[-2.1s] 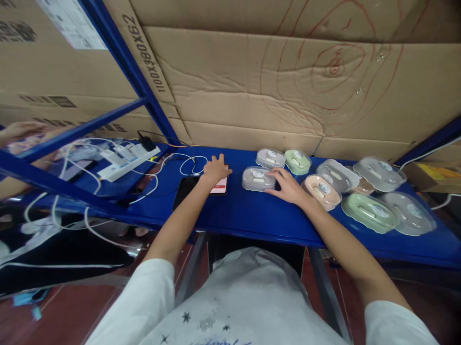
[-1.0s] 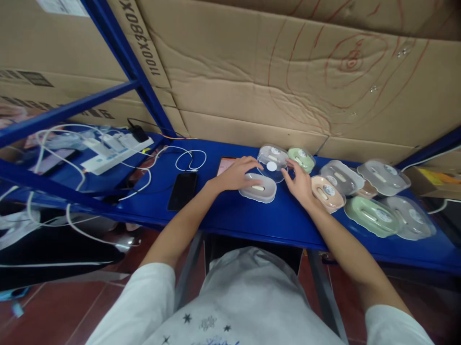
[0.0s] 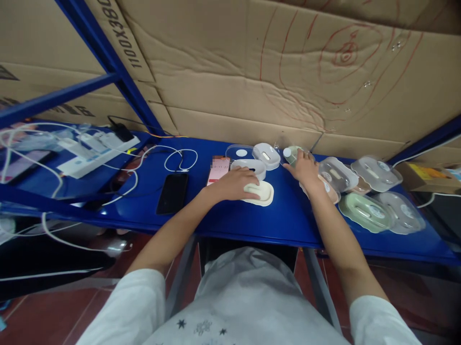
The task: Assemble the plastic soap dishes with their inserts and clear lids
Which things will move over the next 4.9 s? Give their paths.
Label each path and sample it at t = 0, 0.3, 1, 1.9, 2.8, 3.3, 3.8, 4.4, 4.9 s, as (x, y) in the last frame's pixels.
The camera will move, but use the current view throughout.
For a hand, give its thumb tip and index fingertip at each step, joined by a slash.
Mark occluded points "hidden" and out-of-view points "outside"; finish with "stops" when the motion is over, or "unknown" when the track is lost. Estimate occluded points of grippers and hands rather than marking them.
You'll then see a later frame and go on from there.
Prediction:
cream soap dish base: (259, 194) (261, 190) (263, 184) (261, 185) (260, 180) (258, 175) stops
gray soap dish insert: (267, 155) (267, 155) (267, 155) (261, 153) (256, 148) stops
clear plastic lid: (287, 149) (287, 149) hidden hidden (272, 160) hidden hidden hidden hidden
green soap dish insert: (296, 155) (295, 156) (287, 159) (304, 160) (291, 146) (278, 150) stops
peach soap dish insert: (328, 191) (328, 191) (328, 191) (328, 191) (328, 191) (301, 189) (274, 194) (249, 154) (240, 156)
cream soap dish base: hidden hidden hidden hidden hidden hidden (280, 204) (265, 198) (265, 198)
clear plastic lid: hidden hidden hidden hidden hidden (305, 185) (292, 170) (290, 183) (290, 183)
gray soap dish insert: (339, 174) (339, 174) (339, 174) (339, 174) (339, 174) (339, 174) (339, 174) (339, 174) (328, 163)
left hand: (258, 191)/(256, 185) (258, 200)/(261, 190) (259, 185)/(261, 184) (257, 196)/(260, 183) (256, 185)/(258, 182) (257, 183)/(260, 181) (274, 213)/(283, 204) (244, 168)/(259, 163) (249, 172)/(264, 164)
right hand: (288, 159)/(299, 148) (294, 159)/(298, 150) (290, 153)/(284, 146) (265, 163)/(263, 157) (296, 150)/(296, 146) (302, 189)/(299, 176) (289, 178)/(283, 176) (320, 165)/(330, 149) (336, 160)/(343, 150)

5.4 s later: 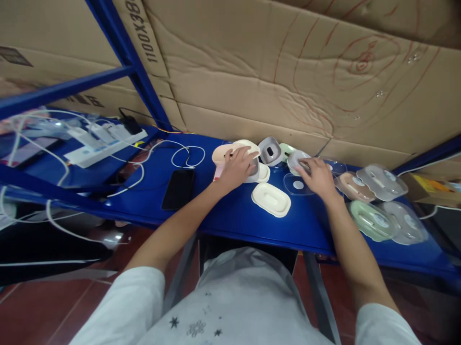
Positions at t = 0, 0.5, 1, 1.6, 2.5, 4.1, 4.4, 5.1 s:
peach soap dish insert: (225, 154) (232, 146) stops
gray soap dish insert: (300, 163) (302, 163) (321, 163) stops
cream soap dish base: hidden (295, 170) (301, 181) stops
gray soap dish insert: (381, 182) (381, 182) (381, 182) (313, 151) (264, 161) (277, 169) stops
peach soap dish insert: (354, 186) (354, 186) (354, 186) (354, 186) (354, 186) (357, 182) (341, 159) (230, 131)
clear plastic lid: (326, 183) (330, 186) (335, 189) stops
left hand: (253, 166)/(258, 155) (231, 154)/(233, 143) (234, 156)/(247, 148) (267, 176)/(258, 136) (266, 172)/(259, 142) (242, 152)/(239, 137) (265, 163)/(255, 130) (228, 129)/(220, 123)
right hand: (298, 167)/(300, 161) (295, 171)/(296, 162) (348, 167)/(368, 154) (304, 165)/(323, 140) (268, 175)/(262, 165) (346, 184)/(357, 171) (332, 166)/(348, 146) (267, 142)/(272, 121)

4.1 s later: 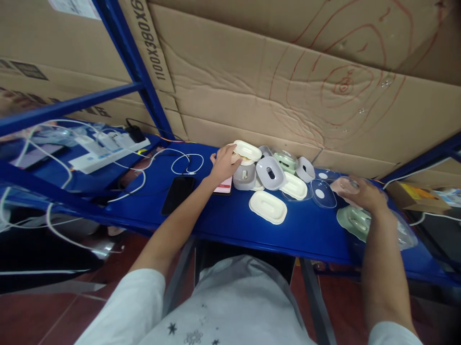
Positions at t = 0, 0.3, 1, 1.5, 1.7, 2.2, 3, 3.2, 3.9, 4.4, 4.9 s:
gray soap dish insert: (270, 173) (270, 173) (270, 173) (270, 173) (270, 173) (270, 173) (270, 173) (270, 173) (271, 178) (270, 176) (268, 185)
peach soap dish insert: (346, 189) (329, 167) (229, 141) (246, 147) (246, 146) (257, 141) stops
cream soap dish base: hidden hidden hidden hidden (248, 156) (228, 145) (239, 144) (258, 138) (280, 143) stops
green soap dish insert: (355, 221) (355, 221) (355, 221) (355, 221) (355, 221) (355, 221) (355, 221) (355, 221) (355, 221) (322, 195) (261, 161)
left hand: (239, 160)/(237, 146) (260, 170)/(251, 141) (227, 139)/(219, 134) (237, 146)/(236, 141) (241, 150)/(237, 140) (231, 141)/(220, 136) (236, 146)/(232, 134) (246, 152)/(237, 140) (258, 176)/(262, 175) (271, 189)/(276, 172) (264, 175)/(250, 144)
right hand: (338, 191)/(348, 179) (323, 174)/(336, 155) (263, 151)/(267, 132) (251, 154)/(244, 145) (254, 151)/(252, 149) (266, 143)/(262, 141) (250, 153)/(242, 148) (272, 142)/(265, 138) (329, 199)/(330, 184) (313, 203)/(316, 181) (276, 175)/(279, 150)

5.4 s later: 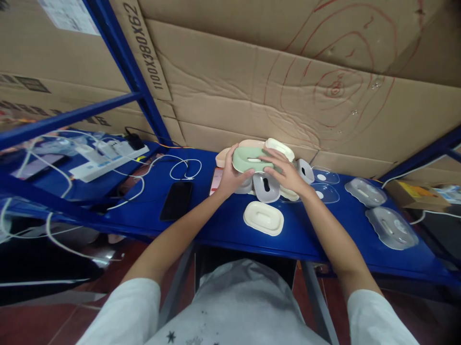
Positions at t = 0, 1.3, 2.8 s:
green soap dish insert: (252, 160) (303, 165) (303, 165)
gray soap dish insert: (392, 227) (392, 227) (264, 178)
clear plastic lid: (393, 224) (393, 224) (265, 175)
left hand: (254, 173)/(237, 145) (259, 178)/(253, 157) (266, 193)/(261, 158)
right hand: (265, 170)/(258, 155) (264, 179)/(259, 175) (266, 188)/(268, 164)

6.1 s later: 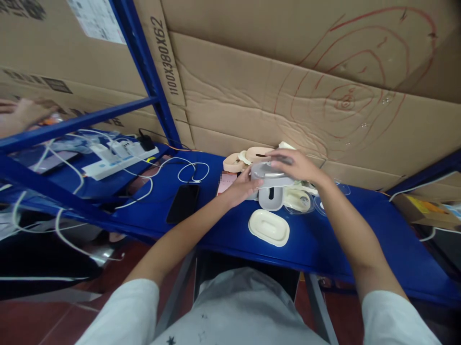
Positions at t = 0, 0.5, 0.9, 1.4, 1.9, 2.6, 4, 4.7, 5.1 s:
gray soap dish insert: (272, 173) (265, 165) (261, 165) (262, 166) (262, 166) (274, 182) (318, 174) stops
cream soap dish base: hidden hidden hidden hidden hidden (276, 196) (276, 182) (346, 177) (338, 177)
cream soap dish base: (287, 147) (287, 147) (299, 157) (311, 167) (341, 188) stops
left hand: (265, 181)/(263, 162) (260, 172)/(258, 158) (258, 169)/(252, 156) (260, 170)/(252, 154) (261, 172)/(252, 154) (272, 197)/(270, 163) (273, 194)/(269, 165) (273, 193)/(267, 161) (257, 197)/(270, 195)
right hand: (266, 167)/(261, 156) (266, 172)/(257, 157) (281, 151)/(282, 138) (307, 149)/(306, 144) (358, 183)/(363, 180) (283, 198)/(277, 188) (313, 185)/(313, 170) (343, 184)/(345, 186) (336, 185)/(338, 182)

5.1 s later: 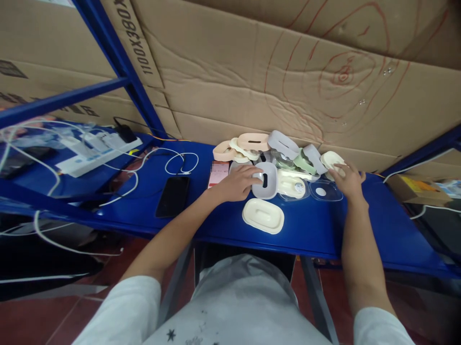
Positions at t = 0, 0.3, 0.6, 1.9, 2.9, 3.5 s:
cream soap dish base: (291, 187) (291, 187) hidden (285, 187) (282, 192) (275, 187)
gray soap dish insert: (264, 180) (267, 177) (264, 175) (261, 220) stops
clear plastic lid: (295, 190) (295, 190) hidden (292, 192) (290, 199) (284, 192)
left hand: (250, 187)/(263, 184) (257, 188)/(264, 187) (266, 192)/(269, 185) (255, 246)/(266, 227) (258, 239)/(267, 227) (260, 241)/(266, 226)
right hand: (331, 170)/(334, 167) (332, 165)/(339, 158) (284, 191)/(283, 172) (288, 212)/(285, 197) (289, 208)/(291, 188) (278, 204)/(288, 182)

